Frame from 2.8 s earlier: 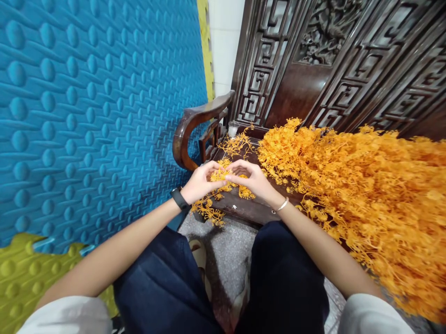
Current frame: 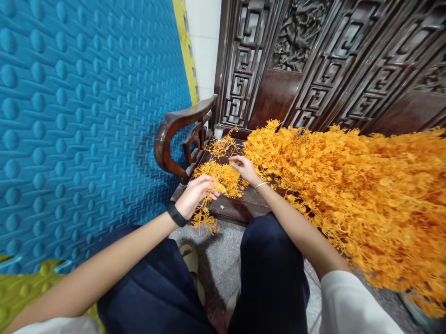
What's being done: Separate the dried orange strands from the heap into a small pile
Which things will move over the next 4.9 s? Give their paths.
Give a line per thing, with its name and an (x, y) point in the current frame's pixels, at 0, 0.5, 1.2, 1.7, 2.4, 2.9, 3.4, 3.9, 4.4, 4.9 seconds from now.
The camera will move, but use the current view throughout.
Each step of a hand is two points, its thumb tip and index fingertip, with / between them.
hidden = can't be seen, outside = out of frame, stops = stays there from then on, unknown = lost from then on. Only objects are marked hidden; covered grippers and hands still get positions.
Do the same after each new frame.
branching orange sprig: (205, 212) (198, 205) (196, 205) (196, 205) (195, 206) (200, 211) (206, 208) (202, 207) stops
left hand: (215, 185)/(215, 182) (214, 178)/(206, 169) (213, 170)/(205, 170) (211, 170)/(201, 170) (213, 179)/(203, 177) (213, 180)/(203, 179) (214, 184)/(208, 173) (211, 184)/(211, 175) (200, 171)/(208, 174) (217, 176)/(207, 167)
right hand: (231, 165)/(229, 162) (216, 169)/(215, 168) (214, 168)/(218, 168) (209, 173)/(216, 169) (216, 172)/(216, 170) (240, 158)/(242, 156) (235, 164)/(232, 161) (236, 165)/(230, 158) (223, 159)/(216, 169) (215, 177)/(217, 174)

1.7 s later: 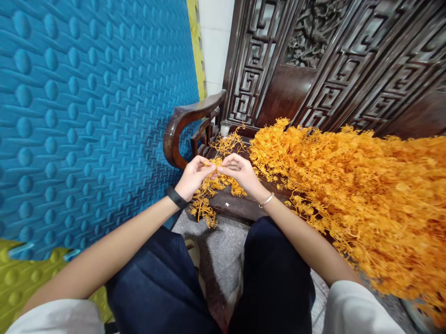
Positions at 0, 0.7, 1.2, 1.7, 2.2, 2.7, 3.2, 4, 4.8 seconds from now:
branching orange sprig: (203, 201) (202, 202) (207, 207) (213, 205) (210, 203) (207, 204) (209, 204) (200, 204) (202, 205)
left hand: (220, 166)/(210, 166) (221, 176)/(211, 173) (221, 177)/(211, 176) (222, 181)/(216, 169) (220, 181)/(220, 171) (210, 167)/(218, 170) (226, 173)/(216, 164) (224, 175)/(221, 178) (221, 174)/(217, 180)
right hand: (218, 169)/(224, 166) (224, 169)/(224, 167) (248, 156)/(250, 154) (242, 162)/(239, 158) (242, 163)/(237, 155) (232, 156)/(224, 166) (224, 174)/(226, 171) (224, 167)/(228, 168) (218, 170)/(224, 173)

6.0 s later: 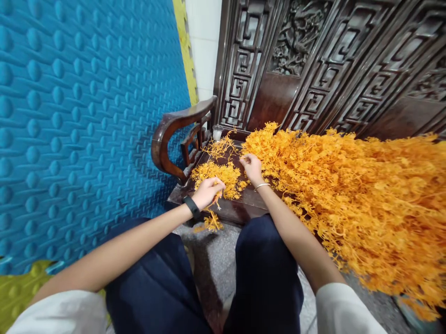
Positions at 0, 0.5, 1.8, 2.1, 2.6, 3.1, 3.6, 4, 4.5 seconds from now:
branching orange sprig: (210, 215) (203, 213) (204, 202) (210, 208) (211, 206) (208, 203) (208, 207) (216, 212) (221, 220)
left hand: (226, 186)/(226, 190) (213, 177)/(214, 181) (211, 170)/(210, 161) (207, 164)/(203, 163) (206, 168)/(204, 167) (205, 168)/(207, 168) (217, 179)/(206, 190) (220, 186)/(209, 196) (223, 187)/(218, 200)
right hand: (241, 158)/(243, 159) (227, 165)/(228, 165) (209, 173)/(209, 166) (209, 173)/(206, 169) (212, 175)/(212, 178) (205, 176)/(213, 174) (215, 171)/(221, 162) (231, 158)/(239, 153) (235, 166)/(235, 163)

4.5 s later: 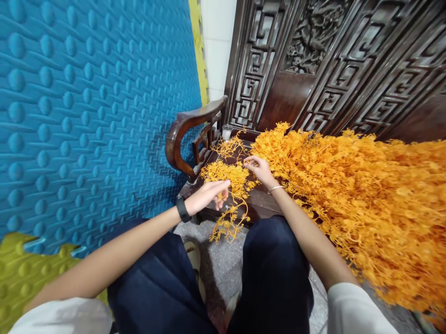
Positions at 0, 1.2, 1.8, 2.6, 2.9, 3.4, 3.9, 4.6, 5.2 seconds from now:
branching orange sprig: (229, 217) (202, 196) (203, 190) (200, 180) (195, 175) (197, 170) (202, 200) (209, 215) (194, 217)
left hand: (232, 185)/(226, 197) (205, 166)/(206, 160) (189, 147)/(199, 148) (178, 138)/(212, 159) (190, 145)/(204, 146) (211, 181)/(217, 169) (213, 208)/(223, 204) (217, 201)/(223, 195) (212, 186)/(214, 195)
right hand: (243, 165)/(243, 163) (222, 196)/(211, 181) (235, 156)/(224, 167) (211, 196)/(196, 185) (203, 213)/(190, 201) (227, 183)/(231, 173) (223, 174)/(221, 158) (211, 181)/(221, 185) (214, 187)/(220, 185)

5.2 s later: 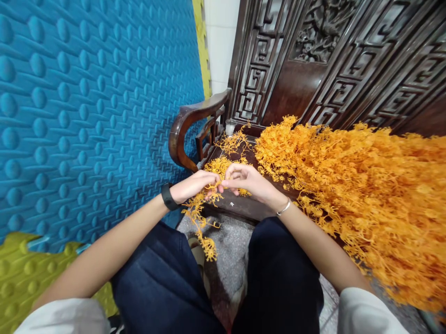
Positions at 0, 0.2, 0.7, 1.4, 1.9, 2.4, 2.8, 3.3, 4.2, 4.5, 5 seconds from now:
branching orange sprig: (201, 215) (199, 214) (201, 215) (223, 242) (226, 218) (220, 207) (216, 204) (208, 225) (217, 224) (221, 215) (219, 216)
left hand: (218, 183)/(221, 192) (218, 182)/(220, 191) (227, 177)/(222, 189) (242, 208)/(238, 221) (232, 195)/(239, 200) (220, 180)/(226, 180) (221, 174)/(221, 179) (227, 181)/(219, 196) (227, 182)/(229, 197) (218, 173)/(232, 184) (219, 177)/(226, 182)
right hand: (221, 184)/(227, 182) (224, 187)/(225, 180) (228, 170)/(231, 173) (262, 149)/(267, 153) (240, 163)/(240, 160) (238, 158)/(235, 182) (224, 182)/(229, 189) (243, 163)/(247, 173) (241, 163)/(241, 160) (237, 165)/(238, 170) (226, 197)/(223, 194)

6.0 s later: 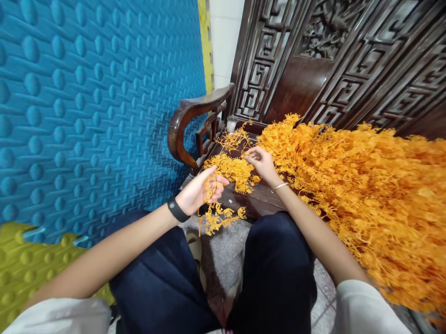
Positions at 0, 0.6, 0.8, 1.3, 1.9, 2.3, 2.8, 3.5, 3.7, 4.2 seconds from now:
branching orange sprig: (216, 210) (219, 208) (219, 204) (213, 206) (214, 204) (213, 210) (210, 201) (207, 198) (208, 200) (205, 206)
left hand: (217, 166)/(226, 184) (210, 158)/(228, 180) (211, 159)/(228, 172) (227, 169)/(221, 180) (225, 161)/(216, 175) (216, 161)/(212, 179) (214, 176)/(219, 173) (219, 170)/(218, 167) (224, 170)/(220, 175) (225, 176)/(216, 182)
right hand: (243, 157)/(247, 155) (219, 176)/(226, 177) (208, 189)/(219, 181) (223, 174)/(226, 182) (224, 159)/(226, 168) (242, 142)/(239, 145) (230, 158)/(230, 155) (214, 187)/(220, 180) (219, 181)/(221, 175) (255, 145)/(258, 149)

